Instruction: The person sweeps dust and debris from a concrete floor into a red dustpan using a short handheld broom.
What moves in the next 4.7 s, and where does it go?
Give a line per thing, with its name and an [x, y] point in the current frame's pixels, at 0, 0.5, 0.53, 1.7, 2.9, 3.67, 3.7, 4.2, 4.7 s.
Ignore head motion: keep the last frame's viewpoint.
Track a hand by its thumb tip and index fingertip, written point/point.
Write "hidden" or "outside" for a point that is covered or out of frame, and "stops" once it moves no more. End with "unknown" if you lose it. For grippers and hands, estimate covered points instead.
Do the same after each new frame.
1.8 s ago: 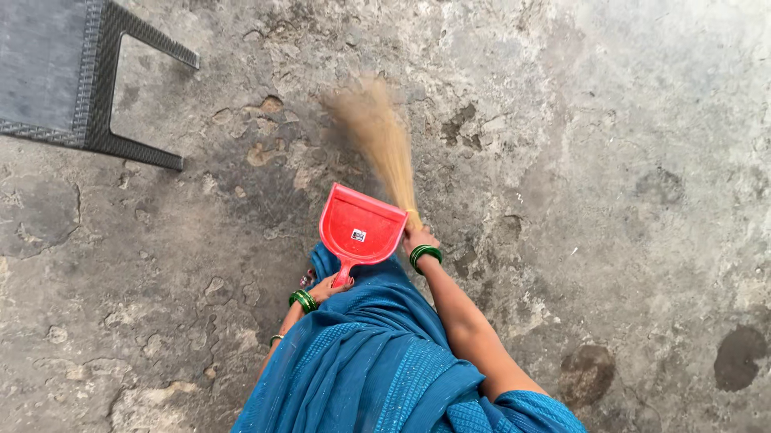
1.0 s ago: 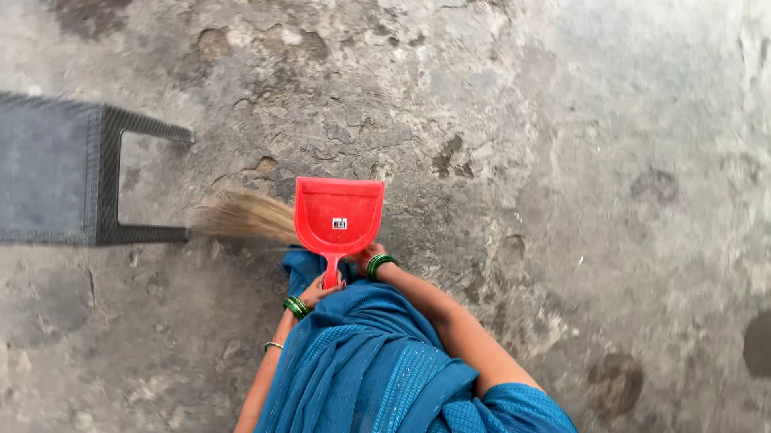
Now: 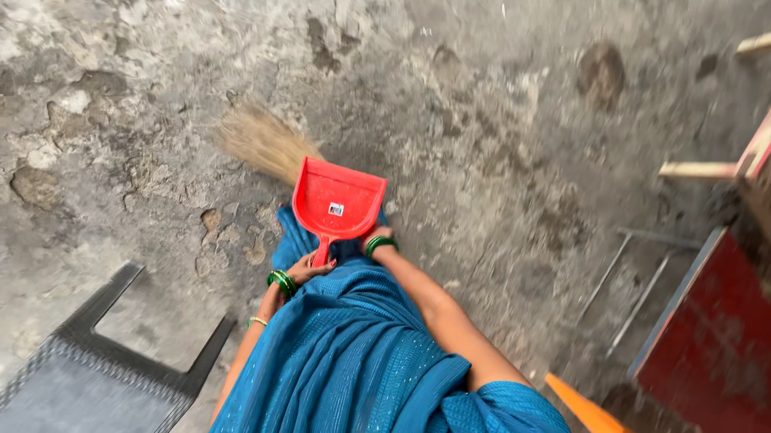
red plastic dustpan: [336, 203] [353, 215] [354, 218] [307, 302] [292, 309] [275, 285] [279, 285] [309, 270] [335, 228]
short straw hand broom: [290, 164] [332, 159] [333, 160] [378, 271] [370, 300] [277, 197] [287, 200] [398, 305] [363, 174]
left hand: [335, 263]/[336, 250] [347, 276]/[348, 260] [348, 280]/[349, 264] [267, 350]/[272, 340] [260, 356]/[263, 350] [243, 345]/[248, 338] [246, 345]/[251, 338] [282, 318]/[285, 315] [323, 285]/[324, 279]
right hand: [359, 236]/[363, 229] [377, 263]/[381, 249] [375, 266]/[380, 251] [338, 359]/[354, 349] [312, 357]/[339, 353] [284, 318]/[300, 309] [288, 318]/[306, 309] [340, 311]/[345, 314] [363, 263]/[383, 248]

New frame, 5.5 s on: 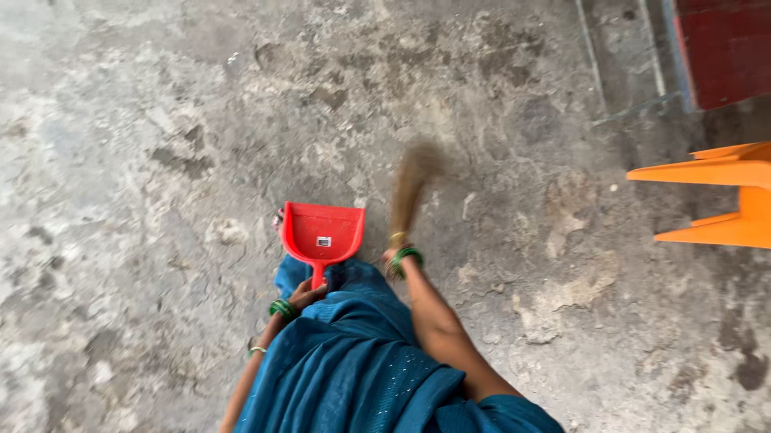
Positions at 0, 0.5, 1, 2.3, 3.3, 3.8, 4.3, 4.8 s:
red plastic dustpan: [323, 237] [302, 177] [285, 164] [292, 82] [297, 20] outside outside outside
short straw hand broom: [406, 204] [246, 144] [405, 146] [403, 34] outside outside outside outside
left hand: [333, 281]/[333, 281] [303, 228]/[306, 226] [290, 207]/[294, 211] [309, 120]/[311, 124] [303, 60]/[306, 66] [263, 15]/[266, 19] outside outside
right hand: [371, 255]/[386, 238] [340, 230]/[349, 206] [362, 184]/[378, 192] [380, 80]/[394, 84] [381, 40]/[402, 39] [302, 35]/[311, 14] [331, 1]/outside outside

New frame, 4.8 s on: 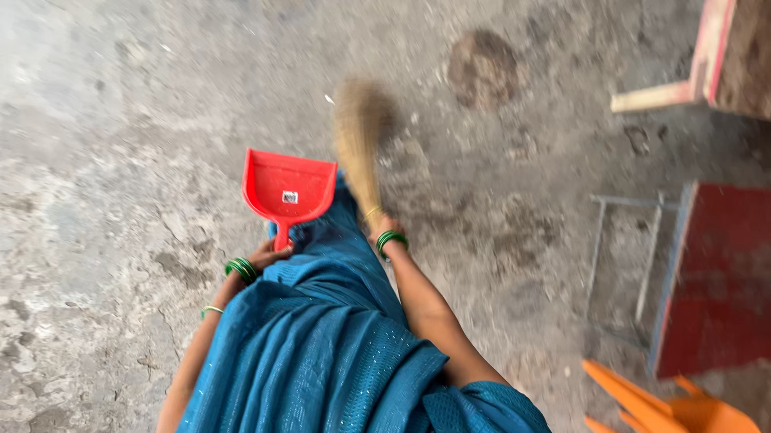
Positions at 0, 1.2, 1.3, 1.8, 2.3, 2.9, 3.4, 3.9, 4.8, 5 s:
red plastic dustpan: [289, 191] [322, 149] [324, 148] [329, 116] [279, 78] [233, 36] [170, 57] outside outside outside
short straw hand broom: [363, 165] [358, 104] [315, 104] [403, 46] [346, 29] outside outside outside outside outside
left hand: [302, 246]/[303, 244] [342, 198]/[341, 195] [344, 199]/[341, 198] [343, 168]/[339, 172] [296, 129]/[298, 130] [258, 95]/[261, 96] [219, 99]/[223, 101] [206, 31]/[208, 35] outside outside
right hand: [370, 237]/[383, 221] [392, 181]/[392, 155] [379, 181]/[374, 156] [410, 140]/[426, 118] [360, 109]/[370, 87] [323, 75]/[323, 40] [268, 28]/[277, 5] outside outside outside

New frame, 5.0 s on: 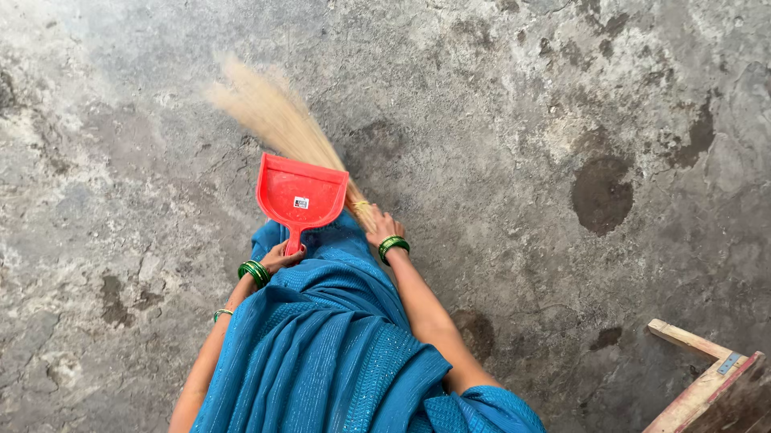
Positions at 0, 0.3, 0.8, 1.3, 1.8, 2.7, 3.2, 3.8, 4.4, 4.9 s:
red plastic dustpan: [301, 197] [299, 180] [262, 112] [228, 76] [186, 54] outside outside outside outside outside
short straw hand broom: [308, 144] [415, 127] [297, 70] [293, 4] outside outside outside outside outside outside
left hand: [309, 250]/[309, 247] [308, 229]/[308, 229] [274, 165]/[278, 163] [248, 130]/[253, 130] [218, 97]/[225, 108] [267, 18]/[269, 32] [262, 10]/[262, 22] outside outside outside
right hand: [367, 234]/[374, 201] [393, 202]/[412, 193] [321, 158]/[336, 131] [327, 105]/[344, 80] [313, 54]/[331, 45] outside outside outside outside outside

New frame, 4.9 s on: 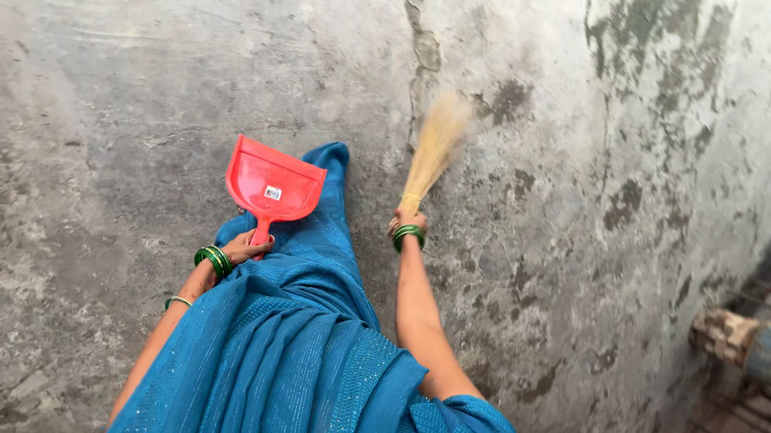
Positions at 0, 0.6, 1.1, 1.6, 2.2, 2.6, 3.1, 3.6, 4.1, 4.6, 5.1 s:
red plastic dustpan: [273, 186] [321, 123] [354, 99] [331, 102] [389, 54] [378, 2] outside outside outside outside outside
short straw hand broom: [425, 166] [292, 67] [468, 75] [399, 45] [470, 34] [491, 35] outside outside outside outside outside
left hand: [277, 242]/[274, 242] [324, 194]/[321, 189] [352, 159]/[345, 160] [346, 160]/[340, 160] [379, 110]/[374, 110] [371, 53]/[367, 55] outside outside outside outside outside
right hand: [395, 207]/[406, 211] [354, 162]/[359, 148] [436, 149]/[454, 144] [406, 129]/[416, 116] [447, 124]/[470, 109] [462, 68]/[471, 74] [414, 24]/[416, 8] outside outside outside outside

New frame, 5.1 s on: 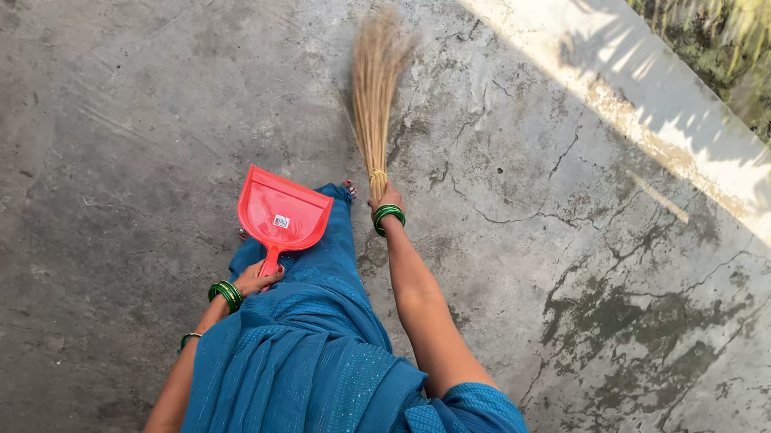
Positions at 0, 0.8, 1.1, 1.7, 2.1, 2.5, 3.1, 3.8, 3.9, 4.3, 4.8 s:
red plastic dustpan: [283, 215] [229, 300] [213, 335] [256, 331] [222, 336] [261, 313] [319, 239] [358, 154] [359, 132] [350, 67] [382, 15]
short straw hand broom: [373, 117] [346, 226] [256, 253] [331, 286] [225, 284] [306, 246] [340, 174] [490, 152] [495, 156] [366, 13] outside
left hand: [288, 270]/[282, 271] [239, 352]/[244, 347] [231, 389]/[236, 380] [257, 393]/[261, 386] [238, 399]/[241, 393] [261, 375]/[262, 369] [308, 310]/[310, 302] [348, 209]/[339, 211] [347, 187]/[335, 191] [335, 127]/[330, 131] [363, 83]/[361, 86]
right hand: [369, 201]/[385, 185] [330, 285]/[348, 279] [276, 315]/[295, 296] [310, 349]/[334, 337] [243, 365]/[251, 348] [317, 327]/[340, 301] [346, 248]/[359, 246] [443, 194]/[459, 195] [453, 178]/[460, 188] [368, 134]/[387, 116] [460, 81]/[494, 66]

